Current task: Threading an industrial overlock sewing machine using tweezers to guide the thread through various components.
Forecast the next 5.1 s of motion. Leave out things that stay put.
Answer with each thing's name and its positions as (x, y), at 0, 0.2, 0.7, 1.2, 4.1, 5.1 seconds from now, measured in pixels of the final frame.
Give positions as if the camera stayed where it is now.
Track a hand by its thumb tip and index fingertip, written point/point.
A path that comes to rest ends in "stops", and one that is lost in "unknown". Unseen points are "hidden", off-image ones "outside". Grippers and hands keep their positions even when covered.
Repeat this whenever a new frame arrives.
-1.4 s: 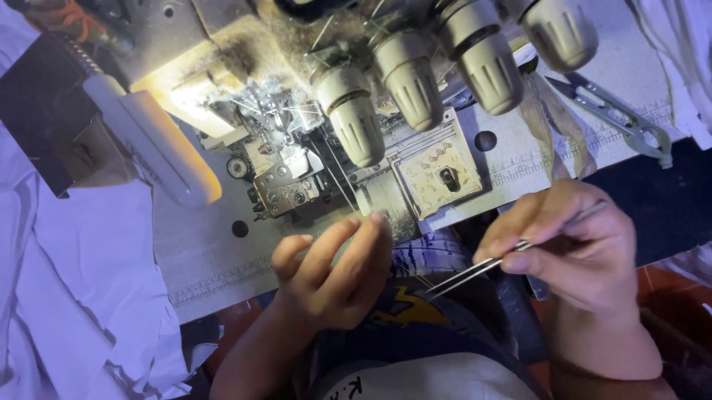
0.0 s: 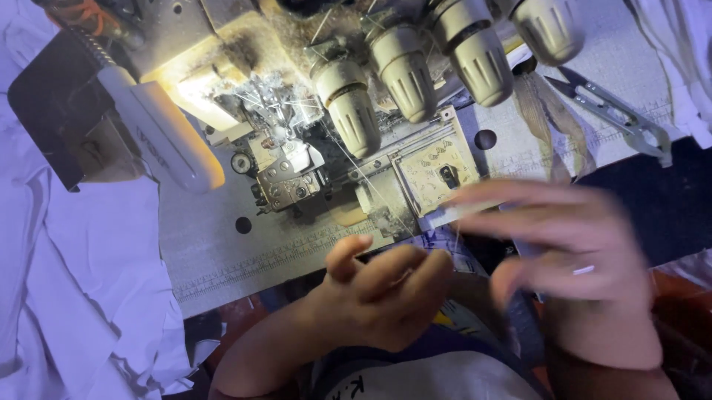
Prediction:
metal tweezers: (495, 228) (453, 221) (450, 227) (441, 230) hidden (492, 266)
white sewing thread: (373, 189) (383, 187) (364, 175) (362, 171) (346, 174) (344, 174)
left hand: (427, 281)/(437, 272) (389, 234)/(386, 244) (354, 246)/(349, 213) (355, 230)/(366, 216) (353, 214)/(358, 219) (307, 270)/(315, 247)
right hand: (494, 266)/(480, 208) (404, 244)/(392, 231) (390, 214)/(390, 209) (387, 214)/(387, 207) (681, 117)/(675, 145) (496, 295)/(499, 276)

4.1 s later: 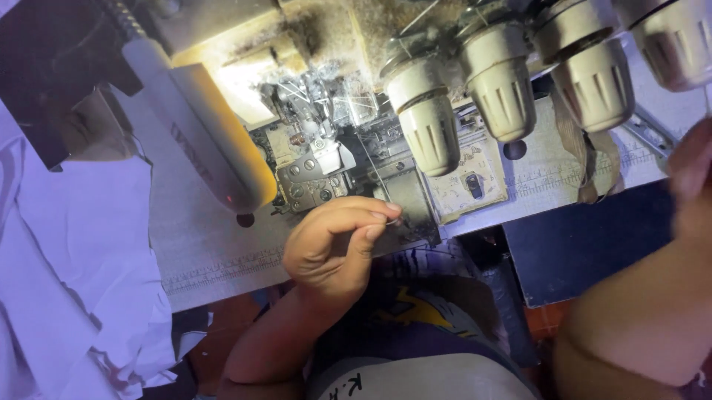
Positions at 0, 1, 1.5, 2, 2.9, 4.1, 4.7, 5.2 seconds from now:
metal tweezers: hidden (537, 288) (506, 225) (557, 274) (442, 277) (614, 230) (517, 341) (536, 262)
white sewing thread: (375, 172) (373, 171) (376, 175) (379, 178) (359, 216) (376, 199) (383, 206) (391, 189)
left hand: (379, 217)/(384, 222) (328, 278)/(336, 252) (237, 222)/(204, 223) (383, 261)/(383, 235) (343, 281)/(350, 285) (386, 237)/(388, 243) (386, 233)/(392, 235) (301, 243)/(295, 235)
right hand: (707, 135)/(697, 164) (534, 318)/(550, 303) (456, 211)/(484, 206) (529, 264)/(587, 277) (376, 272)/(374, 239) (543, 221)/(554, 227) (512, 348)/(575, 391) (523, 287)/(561, 286)

